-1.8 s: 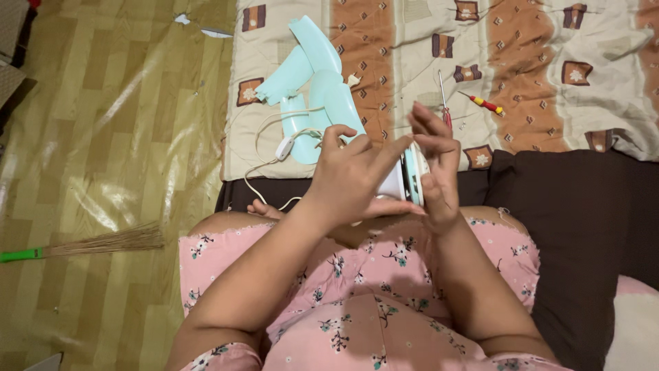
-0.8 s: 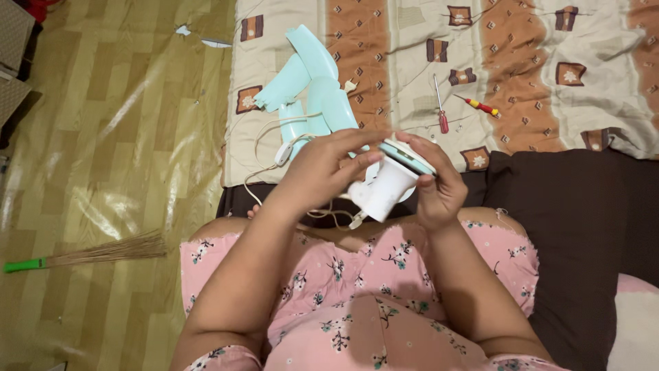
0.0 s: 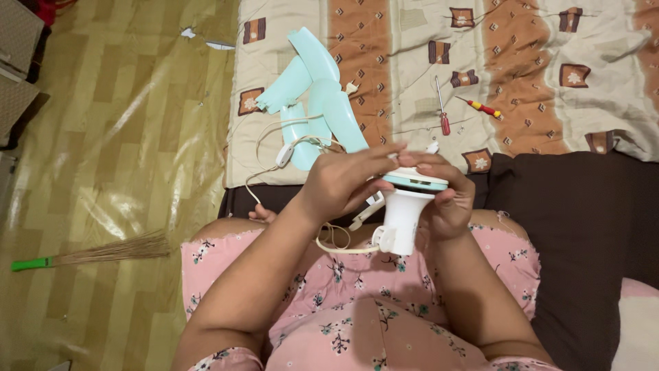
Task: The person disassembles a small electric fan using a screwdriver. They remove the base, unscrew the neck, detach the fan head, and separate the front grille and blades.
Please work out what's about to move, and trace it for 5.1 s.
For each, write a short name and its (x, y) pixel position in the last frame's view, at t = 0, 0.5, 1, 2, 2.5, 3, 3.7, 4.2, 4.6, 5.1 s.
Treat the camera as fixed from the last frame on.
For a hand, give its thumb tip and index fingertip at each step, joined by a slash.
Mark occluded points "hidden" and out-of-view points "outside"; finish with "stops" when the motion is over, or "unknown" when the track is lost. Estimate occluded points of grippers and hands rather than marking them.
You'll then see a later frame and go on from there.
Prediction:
white fan motor head with teal ring and cord: (408, 204) (393, 173) (379, 150) (320, 136) (323, 144) (336, 149) hidden hidden (330, 132) (330, 132)
white fan clip base with hinged neck arms: (371, 206) (371, 206) (371, 206) (386, 188) (388, 190) (404, 181) (378, 171) (387, 173) (421, 221) hidden
left hand: (391, 183)/(390, 161) (369, 151)/(369, 135) (371, 142)/(366, 115) (320, 126)/(304, 108) (323, 135)/(295, 112) (341, 121)/(329, 98) (378, 142)/(361, 127) (357, 127)/(364, 129) (358, 155)/(386, 162) (361, 170)/(399, 167)
right hand: (447, 198)/(419, 172) (415, 170)/(398, 128) (390, 162)/(394, 130) (393, 186)/(388, 183) (389, 202)/(389, 191) (406, 175)/(412, 165) (359, 202)/(358, 190) (369, 200)/(366, 182) (446, 154)/(454, 140) (416, 137)/(428, 120)

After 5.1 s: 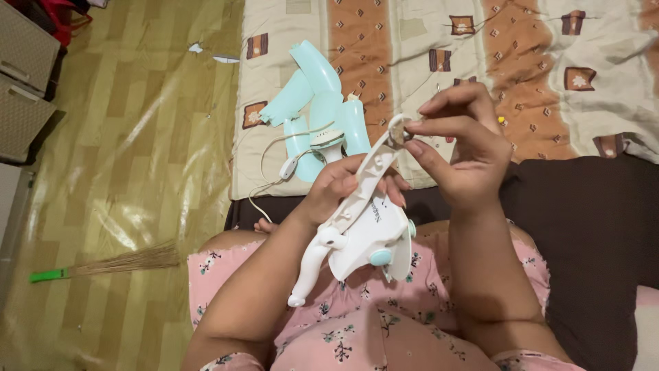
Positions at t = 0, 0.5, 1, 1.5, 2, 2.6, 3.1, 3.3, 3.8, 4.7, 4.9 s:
white fan clip base with hinged neck arms: (364, 227) (366, 225) (327, 166) (310, 148) (320, 161) (338, 197) (361, 190) (363, 189) (360, 192) (373, 164) (319, 138)
left hand: (353, 178)/(393, 173) (360, 180)/(394, 175) (279, 124)/(311, 117) (254, 112)/(288, 105) (275, 119)/(293, 110) (336, 166)/(328, 128) (374, 197)/(361, 158) (373, 196)/(366, 158) (369, 189)/(368, 156) (365, 171)/(368, 142) (329, 145)/(318, 119)
right hand: (405, 143)/(415, 127) (421, 147)/(430, 126) (372, 214)/(355, 205) (332, 233)/(300, 228) (313, 242)/(301, 236) (351, 244)/(365, 184) (378, 208)/(391, 150) (377, 203)/(387, 147) (372, 185)/(386, 145) (380, 183)/(395, 147) (414, 145)/(424, 121)

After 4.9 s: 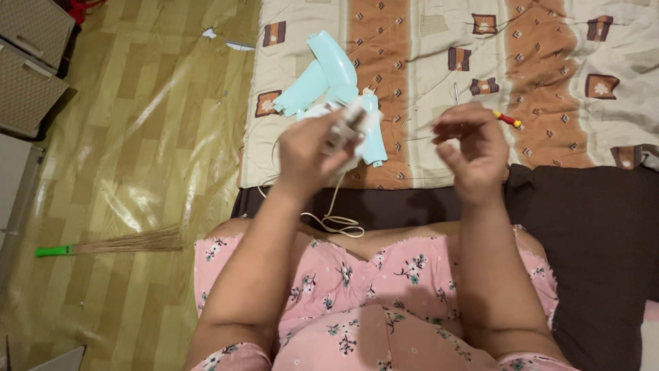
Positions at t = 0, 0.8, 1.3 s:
white fan clip base with hinged neck arms: (342, 132) (288, 111) (302, 125)
left hand: (352, 140)/(344, 113) (304, 112)/(299, 91) (313, 111)/(301, 84)
right hand: (439, 145)/(451, 121) (415, 131)/(412, 129) (367, 156)/(364, 151)

